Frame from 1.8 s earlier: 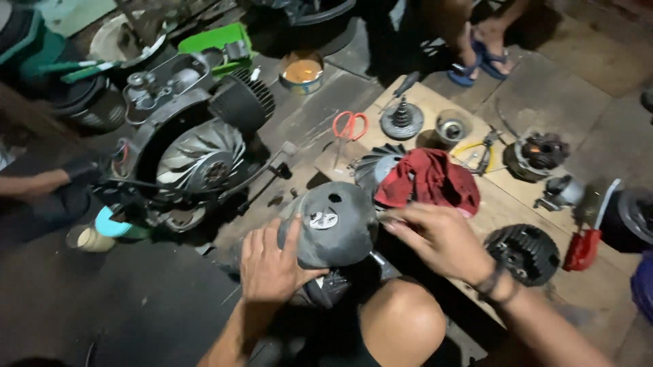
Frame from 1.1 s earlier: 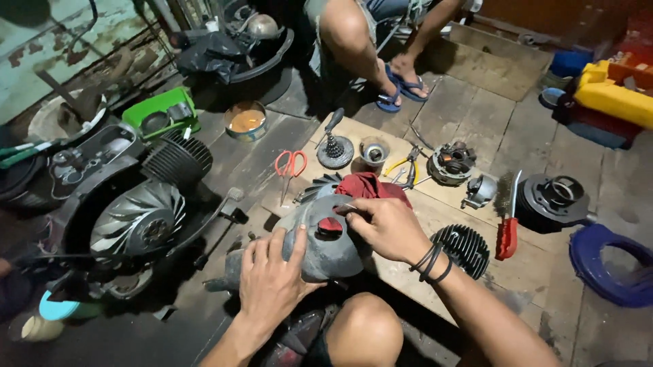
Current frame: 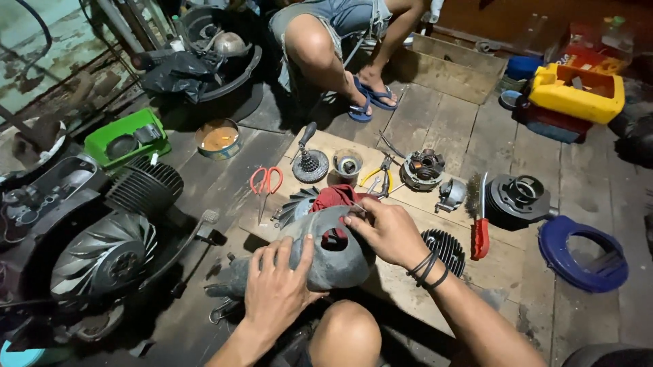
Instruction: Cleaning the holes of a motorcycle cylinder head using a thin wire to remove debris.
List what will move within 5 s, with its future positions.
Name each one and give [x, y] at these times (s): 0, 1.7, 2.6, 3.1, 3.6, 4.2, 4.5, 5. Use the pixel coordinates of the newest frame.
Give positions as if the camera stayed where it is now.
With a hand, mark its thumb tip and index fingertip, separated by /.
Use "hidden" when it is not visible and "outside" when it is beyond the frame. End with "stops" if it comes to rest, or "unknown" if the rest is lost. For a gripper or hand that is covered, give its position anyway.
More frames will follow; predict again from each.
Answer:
dark gray plastic engine shroud: [316, 255] [237, 284] [250, 280] stops
thin metal wire pick: [356, 207] [514, 290] [504, 301] [434, 309] [446, 313] [440, 294] [437, 294] [441, 290]
left hand: [327, 293]/[308, 238] [233, 291]/[217, 267] [407, 257]/[446, 233] [418, 276]/[433, 231] [429, 278]/[438, 232] [434, 264]/[441, 238] [432, 259]/[436, 240] [426, 259]/[435, 242]
right hand: [347, 219]/[360, 220] [534, 300]/[529, 281] [521, 324]/[512, 307] [444, 321]/[440, 319] [457, 329]/[451, 325] [448, 307]/[442, 307] [447, 307]/[440, 306] [448, 299]/[440, 300]

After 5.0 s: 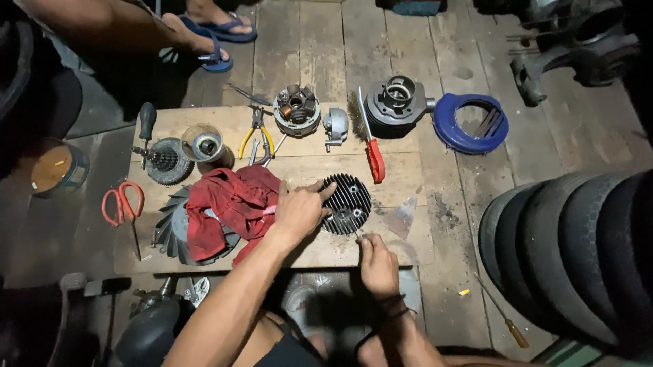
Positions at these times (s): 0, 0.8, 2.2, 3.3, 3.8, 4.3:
thin metal wire pick: [357, 232] [358, 230] [361, 247] [351, 240] [347, 247] [343, 243]
right hand: [365, 239]/[360, 241] [365, 244]/[363, 244] [368, 256]/[371, 256] [354, 253]/[362, 253] [355, 265]/[357, 254] [345, 253]/[354, 252]

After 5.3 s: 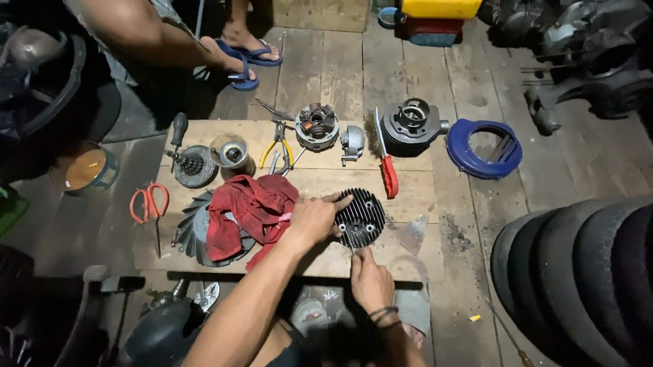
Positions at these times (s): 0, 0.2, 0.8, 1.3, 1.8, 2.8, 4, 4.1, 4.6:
thin metal wire pick: [353, 245] [355, 257] [351, 259] [353, 258] [348, 244] [353, 256] [356, 245] [356, 254] [357, 256]
left hand: [338, 224]/[351, 196] [342, 224]/[354, 197] [323, 227]/[321, 210] [341, 231]/[355, 196] [343, 225]/[354, 193] [338, 230]/[353, 202] stops
right hand: [358, 259]/[361, 261] [362, 269]/[365, 273] [359, 274]/[360, 268] [360, 275]/[357, 267] [356, 257]/[350, 255] [362, 262]/[354, 262] [360, 256]/[356, 257] [360, 264]/[360, 265] [363, 266]/[364, 267]

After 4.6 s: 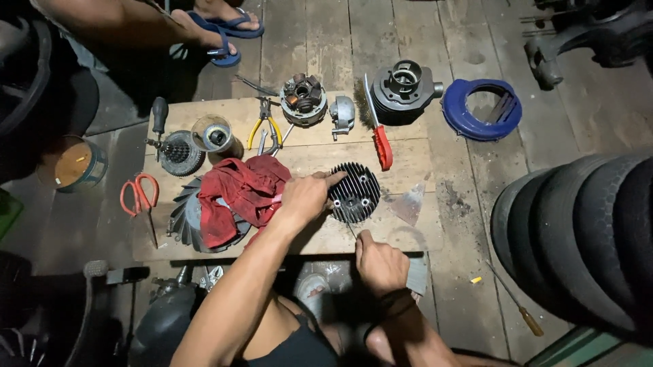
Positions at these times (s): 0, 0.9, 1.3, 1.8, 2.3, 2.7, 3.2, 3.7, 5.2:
left hand: [331, 207]/[343, 178] [332, 208]/[344, 177] [331, 208]/[345, 177] [331, 208]/[343, 178] [330, 206]/[344, 177] [332, 208]/[344, 178] [324, 194]/[341, 171] [330, 207]/[343, 181] [329, 207]/[343, 180]
right hand: [359, 242]/[361, 242] [356, 242]/[359, 242] [360, 238]/[363, 240] [362, 240]/[365, 242] [366, 241]/[370, 243] [364, 239]/[368, 241] [368, 252]/[373, 251] stops

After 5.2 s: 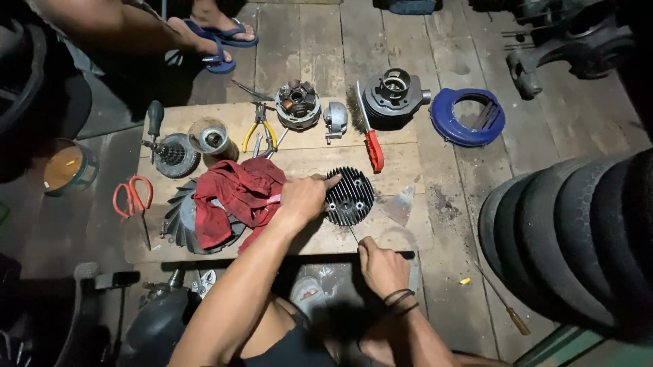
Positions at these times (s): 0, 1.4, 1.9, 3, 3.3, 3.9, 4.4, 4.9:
thin metal wire pick: [355, 236] [357, 232] [416, 208] [388, 208] [382, 193] [376, 179] [385, 176] [395, 174]
black finned cylinder head: [348, 196] [348, 195] [350, 197] [350, 197] [350, 197] [347, 196] [347, 195] [342, 212]
left hand: [323, 208]/[337, 183] [326, 209]/[334, 184] [323, 182]/[324, 174] [363, 212]/[367, 199] [353, 195]/[355, 189] [346, 205]/[321, 170] [345, 215]/[321, 179] [324, 207]/[334, 179]
right hand: [364, 250]/[365, 251] [363, 250]/[366, 249] [428, 251]/[429, 220] [410, 216]/[405, 209] [404, 196]/[399, 189] [390, 184]/[382, 178] [404, 184]/[396, 175] [413, 181]/[404, 175]

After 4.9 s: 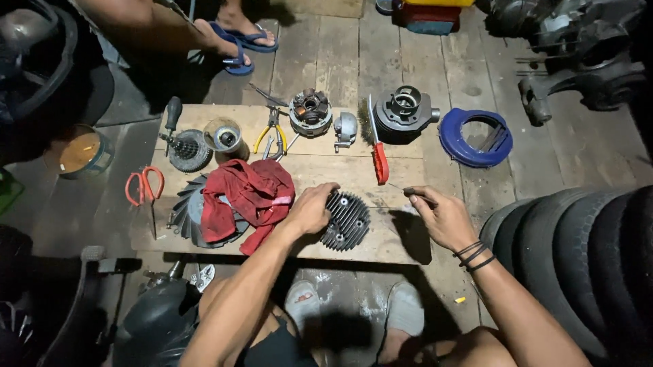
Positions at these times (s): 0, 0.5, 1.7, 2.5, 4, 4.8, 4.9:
thin metal wire pick: [398, 189] [383, 193] [376, 210] [370, 212] [363, 205] [366, 199] [360, 202]
left hand: [326, 214]/[338, 188] [357, 257]/[331, 198] [344, 256]/[351, 203] [346, 256]/[350, 201] stops
right hand: [414, 197]/[407, 190] [398, 201]/[392, 195] [385, 216]/[385, 213] [381, 216]/[382, 214] [369, 212]/[371, 211] [371, 208]/[375, 207] [366, 211]/[370, 210]

